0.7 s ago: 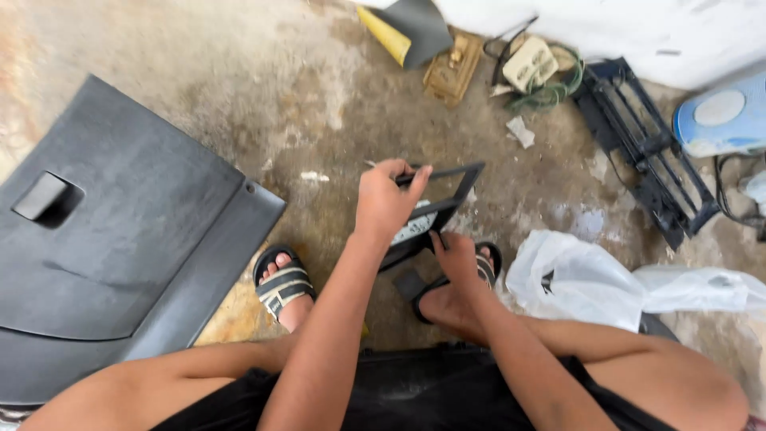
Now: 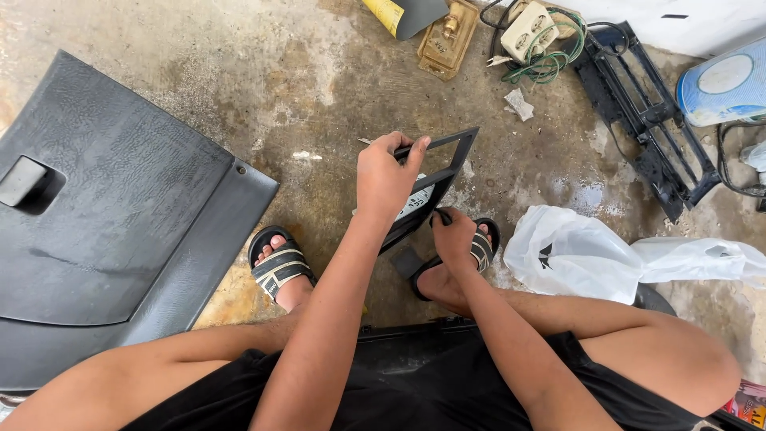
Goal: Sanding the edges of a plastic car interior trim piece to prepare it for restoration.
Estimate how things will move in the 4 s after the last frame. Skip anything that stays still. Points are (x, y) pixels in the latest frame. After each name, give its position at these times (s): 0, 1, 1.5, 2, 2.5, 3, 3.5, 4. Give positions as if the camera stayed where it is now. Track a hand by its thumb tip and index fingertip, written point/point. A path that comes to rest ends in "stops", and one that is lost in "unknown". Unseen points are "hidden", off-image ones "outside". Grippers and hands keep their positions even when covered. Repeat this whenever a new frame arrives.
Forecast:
small folded dark sandpaper piece: (443, 217) (459, 195) (455, 200) (451, 205) (455, 191) (448, 208) (429, 220) (447, 187)
right hand: (439, 210)/(442, 208) (442, 197)/(449, 198) (441, 203)/(449, 205) (442, 203)/(445, 208) (442, 182)/(446, 194) (448, 210)/(454, 210) (423, 226)/(424, 231) (450, 191)/(445, 193)

